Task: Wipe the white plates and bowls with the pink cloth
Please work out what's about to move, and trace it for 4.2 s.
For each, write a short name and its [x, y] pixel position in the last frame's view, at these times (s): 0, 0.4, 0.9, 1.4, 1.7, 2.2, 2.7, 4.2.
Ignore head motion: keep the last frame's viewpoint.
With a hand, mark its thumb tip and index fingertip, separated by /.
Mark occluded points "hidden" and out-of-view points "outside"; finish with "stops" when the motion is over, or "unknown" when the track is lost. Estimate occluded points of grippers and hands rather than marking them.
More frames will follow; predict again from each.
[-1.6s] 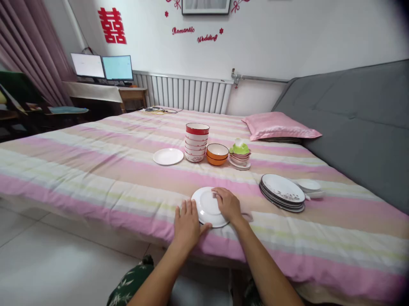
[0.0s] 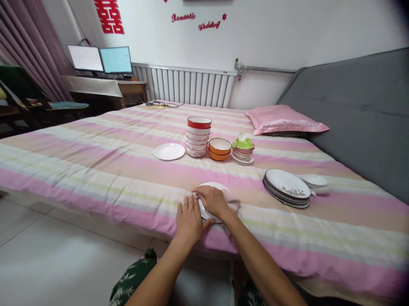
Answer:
pink cloth: [233, 206] [235, 205] [233, 213] [244, 220] [246, 226] [247, 203] [253, 200] [254, 200]
right hand: [199, 194]/[193, 192] [205, 187]/[200, 184] [219, 187]/[214, 184] [229, 194]/[225, 190] [230, 201]/[229, 195] [245, 182]/[244, 178] [233, 188]/[226, 184] [231, 212]/[220, 212]

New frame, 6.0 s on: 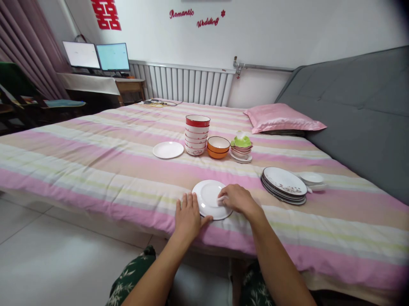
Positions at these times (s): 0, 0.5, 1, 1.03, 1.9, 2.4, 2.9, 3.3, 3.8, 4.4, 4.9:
pink cloth: [223, 201] [238, 203] [216, 187] [217, 187] [233, 205] [247, 207] [247, 206] [248, 202] [249, 203] [246, 207] [244, 207]
left hand: [209, 215]/[196, 194] [209, 215]/[196, 195] [209, 215]/[195, 195] [209, 215]/[195, 195] [207, 215]/[194, 195] [201, 199]/[195, 187] [200, 199]/[197, 186] [200, 199]/[200, 184] [201, 199]/[200, 185] [200, 200]/[196, 187] [199, 200]/[194, 187]
right hand: [223, 203]/[219, 199] [208, 195]/[202, 192] [218, 187]/[213, 185] [219, 187]/[214, 185] [224, 187]/[218, 184] [219, 186]/[218, 182] [221, 185]/[220, 181] [224, 185]/[221, 179] [225, 185]/[222, 181] [222, 187]/[220, 183] [220, 188]/[220, 184]

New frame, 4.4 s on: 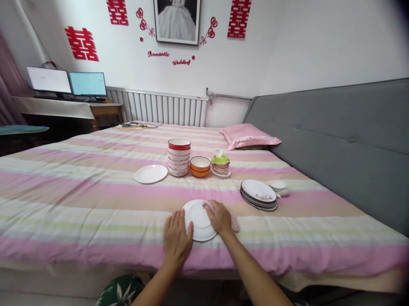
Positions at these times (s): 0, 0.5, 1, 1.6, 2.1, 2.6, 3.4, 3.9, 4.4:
small white floral plate with dark rim: [200, 219] [200, 219] [200, 219] [200, 219] [200, 219] [200, 219] [200, 219] [203, 220] [197, 190]
pink cloth: [233, 223] [231, 223] [227, 219] [217, 217] [230, 223] [233, 224] [233, 221] [225, 220] [215, 185]
left hand: [191, 223]/[185, 210] [190, 224]/[183, 211] [188, 223]/[181, 210] [187, 223]/[182, 210] [189, 223]/[184, 211] [191, 223]/[186, 211] [191, 221]/[185, 209] [193, 221]/[185, 210] [191, 189]/[184, 185]
right hand: [209, 207]/[207, 203] [208, 208]/[208, 204] [204, 208]/[206, 204] [202, 210]/[206, 204] [206, 209]/[207, 207] [208, 209]/[209, 206] [208, 208]/[210, 206] [205, 204]/[207, 204] [202, 181]/[205, 173]

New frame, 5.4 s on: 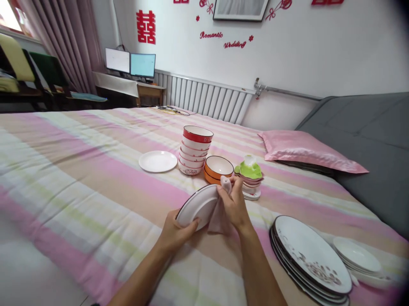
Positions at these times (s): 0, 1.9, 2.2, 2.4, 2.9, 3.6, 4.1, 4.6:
small white floral plate with dark rim: [199, 208] [196, 195] [195, 211] [204, 212] [218, 203] [202, 204] [194, 205] [199, 209]
pink cloth: [221, 211] [206, 207] [187, 200] [217, 191] [229, 211] [217, 208] [194, 199] [196, 192]
left hand: [200, 218]/[198, 217] [189, 209]/[190, 209] [199, 223]/[198, 220] [204, 232]/[206, 226] [199, 216]/[203, 221] [199, 213]/[198, 200] [199, 217]/[199, 203] [199, 225]/[205, 218]
right hand: [220, 185]/[227, 182] [161, 221]/[155, 214] [180, 207]/[182, 193] [216, 188]/[213, 183] [245, 182]/[238, 179] [223, 185]/[220, 177] [192, 202]/[192, 183] [188, 204]/[189, 189]

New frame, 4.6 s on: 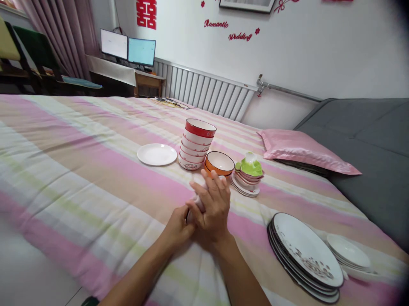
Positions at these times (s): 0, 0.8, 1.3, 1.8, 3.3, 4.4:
small white floral plate with dark rim: [199, 204] [209, 204] [207, 199] hidden [224, 221] [205, 214]
pink cloth: [199, 187] [224, 202] [222, 212] [227, 215] [254, 221] [265, 193]
left hand: [201, 220]/[206, 213] [208, 221]/[207, 222] [206, 214]/[207, 213] unknown
right hand: [191, 199]/[192, 184] [234, 181]/[236, 176] [178, 209]/[179, 193] [181, 204]/[180, 192] [234, 191]/[229, 194] [250, 181]/[263, 173]

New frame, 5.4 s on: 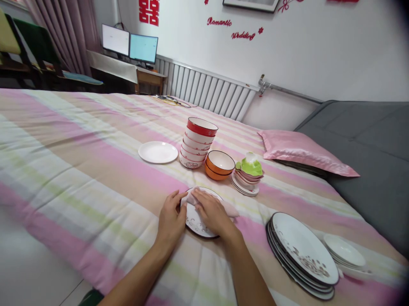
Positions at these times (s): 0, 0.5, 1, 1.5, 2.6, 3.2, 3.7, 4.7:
pink cloth: [224, 207] [208, 221] [220, 228] [213, 201] [224, 211] [227, 213] [212, 219] [207, 199]
right hand: [198, 206]/[191, 192] [196, 230]/[185, 222] [221, 230]/[215, 226] [215, 200]/[215, 197] [204, 214]/[185, 202] [205, 203]/[193, 195] [218, 222]/[208, 219] [212, 201]/[202, 196]

